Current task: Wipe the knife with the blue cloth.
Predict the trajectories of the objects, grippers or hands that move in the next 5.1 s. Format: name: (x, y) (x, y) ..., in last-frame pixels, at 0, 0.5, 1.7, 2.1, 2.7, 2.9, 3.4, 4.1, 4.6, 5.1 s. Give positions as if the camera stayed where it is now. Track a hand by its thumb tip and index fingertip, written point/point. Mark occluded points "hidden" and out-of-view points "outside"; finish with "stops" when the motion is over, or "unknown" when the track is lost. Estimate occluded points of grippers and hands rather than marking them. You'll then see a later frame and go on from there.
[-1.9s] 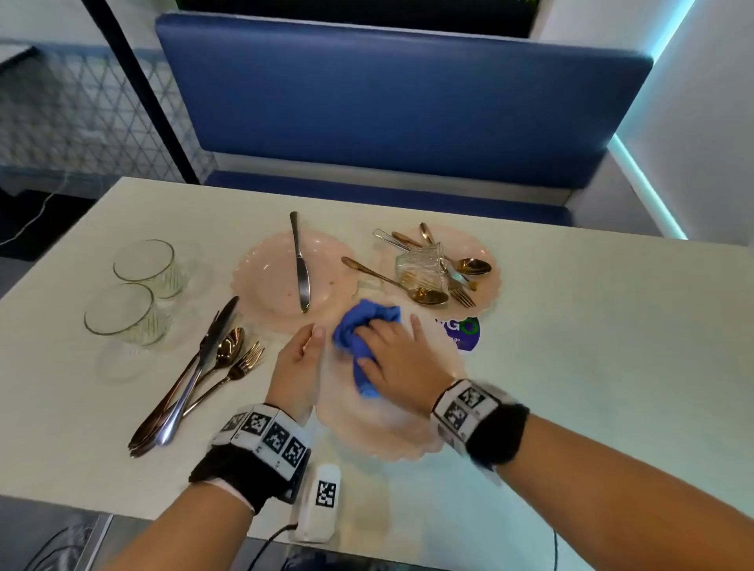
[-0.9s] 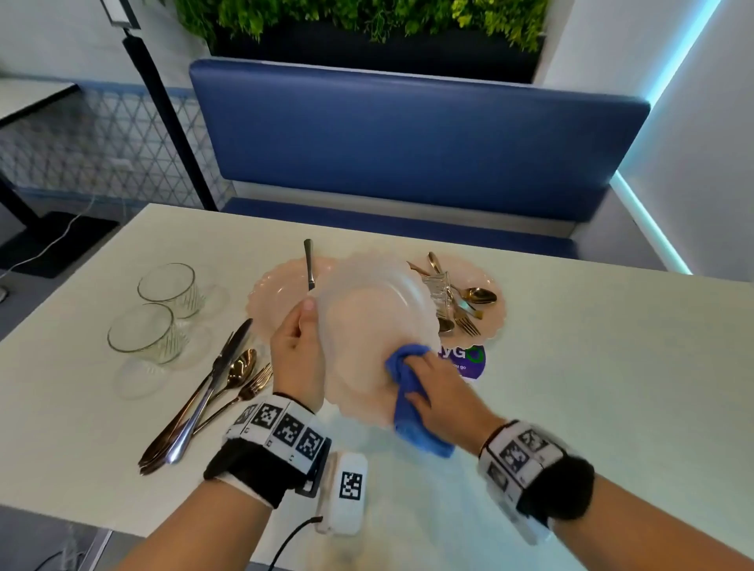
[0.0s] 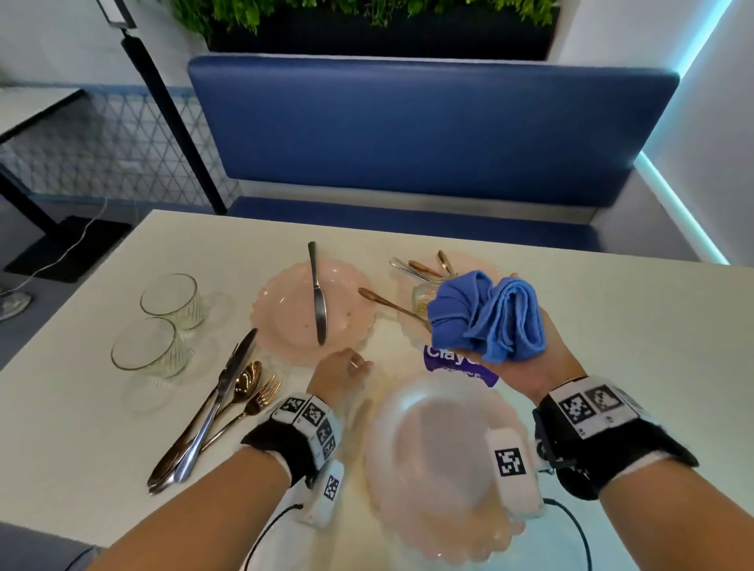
blue cloth: (487, 318) (406, 281) (339, 289) (358, 241) (383, 254) (335, 277) (316, 305) (321, 393) (371, 336) (428, 287)
silver table knife: (317, 293) (317, 293) (268, 229) (251, 232) (274, 275) (292, 287) (267, 261) (188, 351) (230, 451) (247, 424)
left hand: (370, 360)/(365, 370) (312, 289)/(303, 279) (279, 230)/(280, 233) (246, 254)/(249, 261) (276, 315)/(286, 329) (297, 315)/(304, 332) (298, 305)/(288, 292) (227, 335)/(241, 340) (238, 453)/(243, 445) (257, 423)/(254, 418)
right hand: (493, 282)/(486, 290) (431, 266)/(410, 266) (322, 269)/(323, 273) (350, 221)/(354, 228) (394, 239)/(391, 244) (344, 255)/(343, 270) (305, 278)/(301, 280) (286, 381)/(300, 382) (355, 309)/(355, 314) (436, 255)/(422, 263)

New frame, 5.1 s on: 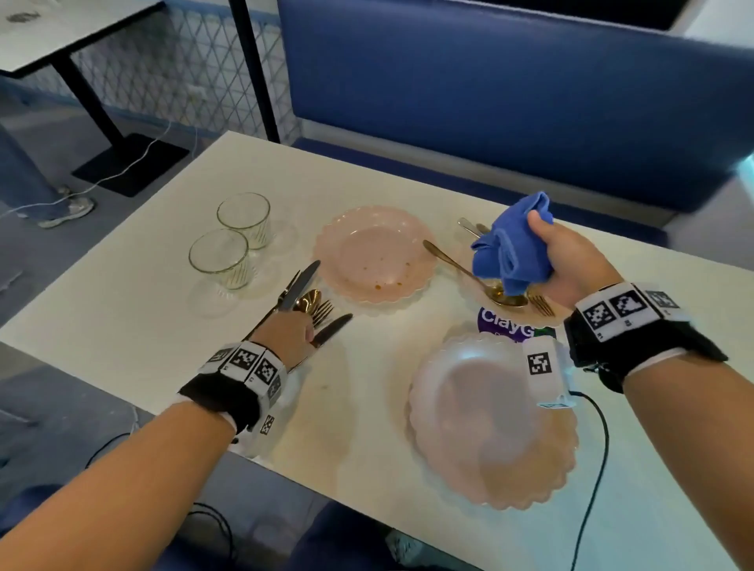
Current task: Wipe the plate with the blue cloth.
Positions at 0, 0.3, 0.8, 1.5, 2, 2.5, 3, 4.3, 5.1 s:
blue cloth: (511, 246) (597, 231) (605, 285) (516, 231) (550, 233) (550, 229) (532, 251) (332, 235) (488, 226)
silver table knife: (320, 338) hidden hidden hidden hidden hidden hidden (326, 355) (326, 355)
ribbed drinking glass: (509, 261) (509, 261) (512, 266) (517, 220) (533, 228) (532, 225) (516, 241) (161, 279) (167, 276)
left hand: (313, 345)/(311, 340) (454, 283)/(450, 275) (516, 287)/(520, 243) (537, 164)/(541, 217) (537, 175)/(543, 189) (548, 171)/(532, 193) (529, 189)/(517, 214) (166, 271)/(122, 248) (264, 258)/(253, 240)
right hand: (529, 213)/(511, 219) (646, 201)/(596, 192) (619, 271)/(596, 260) (508, 253)/(509, 236) (523, 245)/(512, 209) (518, 248)/(506, 218) (494, 266)/(486, 224) (372, 169)/(315, 198) (496, 211)/(486, 219)

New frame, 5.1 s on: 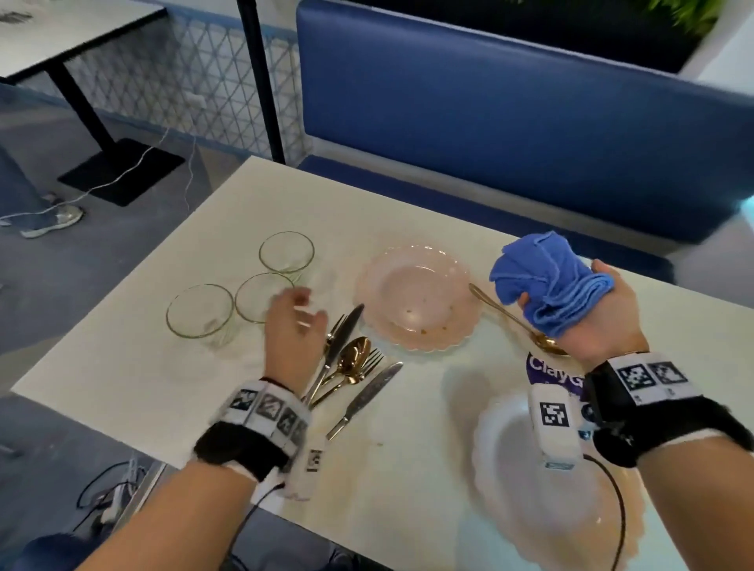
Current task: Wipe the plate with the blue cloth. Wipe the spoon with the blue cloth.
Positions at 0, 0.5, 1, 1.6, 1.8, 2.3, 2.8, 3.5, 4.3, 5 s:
blue cloth: (549, 281) (611, 323) (584, 323) (513, 281) (490, 279) (526, 259) (567, 298) (706, 419) (746, 380) (652, 355)
pink scalloped plate: (418, 297) (418, 297) (405, 281) (424, 279) (439, 274) (529, 291) (593, 310) (575, 400) (551, 470) (551, 470)
gold spoon: (518, 321) (518, 321) (518, 321) (518, 321) (518, 321) (518, 321) (518, 321) (518, 321) (529, 328) (551, 309)
left hand: (323, 312)/(309, 292) (378, 323)/(373, 324) (356, 282)/(361, 283) (358, 245)/(371, 252) (372, 240)/(386, 250) (483, 224)/(507, 249) (555, 244)/(583, 271) (546, 312)/(545, 347) (508, 302)/(507, 289) (523, 308)/(525, 323)
right hand: (565, 271)/(541, 270) (653, 298)/(587, 283) (622, 290)/(569, 292) (512, 258)/(499, 263) (480, 312)/(474, 296) (520, 275)/(517, 237) (539, 333)/(553, 286) (734, 397)/(704, 367) outside/(748, 351) (667, 356)/(632, 341)

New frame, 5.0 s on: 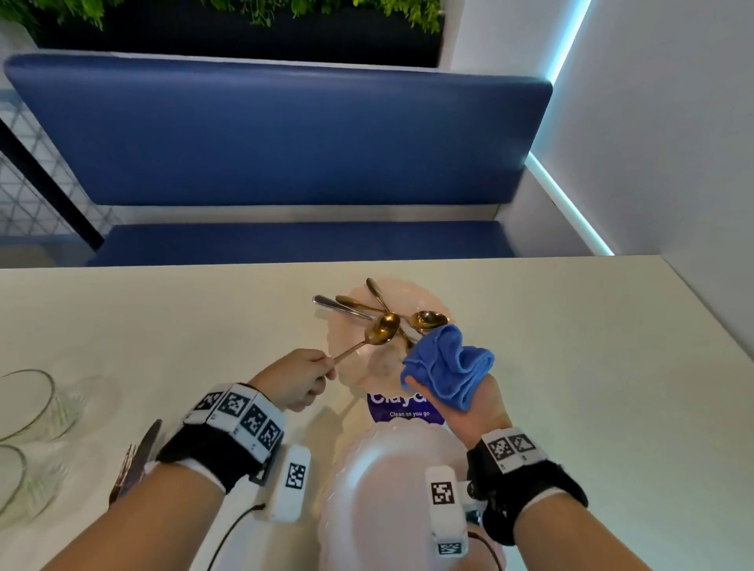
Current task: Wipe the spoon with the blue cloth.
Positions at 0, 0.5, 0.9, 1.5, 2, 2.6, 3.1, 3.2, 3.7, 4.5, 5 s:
blue cloth: (448, 366) (397, 319) (402, 331) (354, 378) (334, 355) (333, 341) (474, 265) (485, 263) (486, 286) (415, 330) (413, 327)
gold spoon: (363, 343) (369, 351) (394, 361) (332, 316) (142, 394) (145, 458) (159, 429) stops
gold fork: (385, 306) (385, 306) (385, 306) (385, 306) (385, 306) (385, 306) (385, 306) (385, 306) (408, 336) (383, 307) (368, 311)
left hand: (330, 357)/(330, 377) (357, 360)/(359, 380) (369, 384)/(379, 397) (347, 318)/(366, 331) (159, 376)/(166, 386) (160, 451)/(133, 435) (314, 340)/(320, 337) (338, 339)/(342, 334) (384, 320)/(388, 311) (373, 298)/(371, 306) (343, 305)/(345, 311)
right hand: (455, 367)/(433, 354) (396, 297)/(408, 311) (416, 307)/(413, 314) (334, 355)/(333, 349) (335, 323)/(316, 322) (346, 305)/(315, 313) (507, 229)/(463, 231) (515, 227)/(476, 230) (506, 258)/(481, 263) (408, 316)/(404, 313) (401, 326)/(407, 318)

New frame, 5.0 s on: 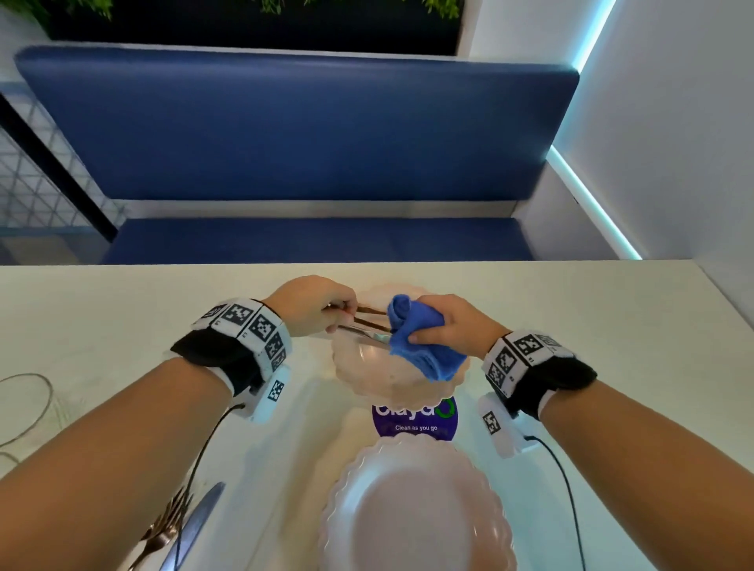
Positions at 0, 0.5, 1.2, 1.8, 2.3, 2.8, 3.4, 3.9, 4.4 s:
blue cloth: (422, 338) (412, 305) (341, 367) (264, 398) (336, 328) (480, 304) (461, 360) (406, 356) (427, 324)
gold fork: (372, 324) (377, 325) (315, 327) (74, 427) (129, 454) hidden hidden (152, 446) (152, 446)
silver table knife: (357, 333) (357, 333) (357, 333) (357, 333) (357, 333) (355, 345) (342, 337) (374, 380) (332, 410)
left hand: (347, 313)/(349, 319) (372, 328)/(373, 334) (296, 369)/(304, 341) (110, 410)/(122, 408) (157, 450)/(147, 441) (326, 312)/(330, 304) (318, 342)/(314, 351) (374, 379)/(364, 397) (336, 386)/(333, 404)
right hand: (409, 336)/(416, 327) (430, 282)/(399, 288) (325, 348)/(320, 339) (246, 373)/(240, 374) (340, 298)/(324, 312) (514, 263)/(476, 268) (488, 337)/(460, 331) (418, 316)/(415, 336) (454, 297)/(426, 297)

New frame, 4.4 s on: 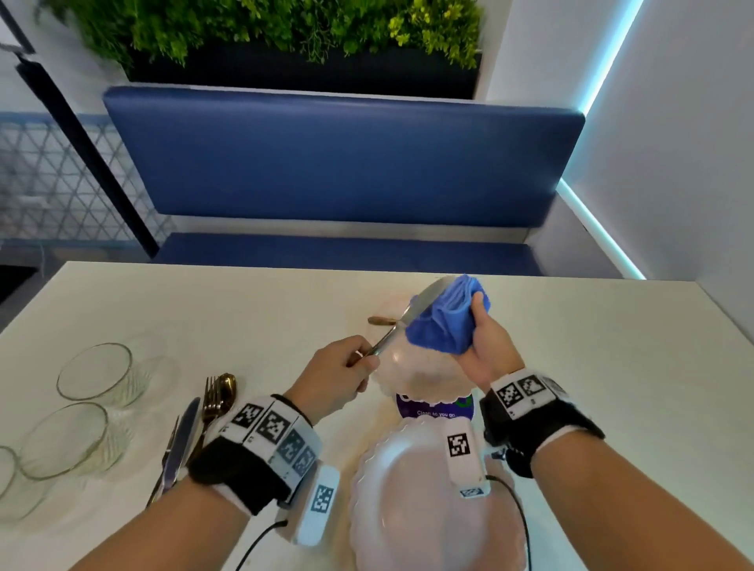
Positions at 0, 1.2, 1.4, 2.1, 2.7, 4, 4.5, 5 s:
blue cloth: (449, 317) (303, 392) (306, 351) (434, 293) (519, 328) (439, 312) (390, 358) (366, 411)
silver table knife: (395, 330) (45, 381) (81, 447) hidden hidden hidden hidden hidden
gold spoon: (384, 320) (384, 320) (384, 320) (384, 320) (439, 312) (425, 325) (375, 328) (224, 349)
left hand: (374, 357)/(373, 369) (152, 344)/(168, 350) (178, 418)/(170, 440) (282, 349)/(272, 344) (407, 336)/(402, 328) (400, 349)/(404, 366) (371, 323)/(385, 326) (263, 324)/(275, 324)
right hand: (473, 292)/(448, 294) (284, 373)/(279, 368) (302, 320)/(293, 317) (456, 264)/(425, 270) (544, 305)/(516, 303) (443, 289)/(442, 306) (381, 342)/(379, 342) (347, 400)/(345, 392)

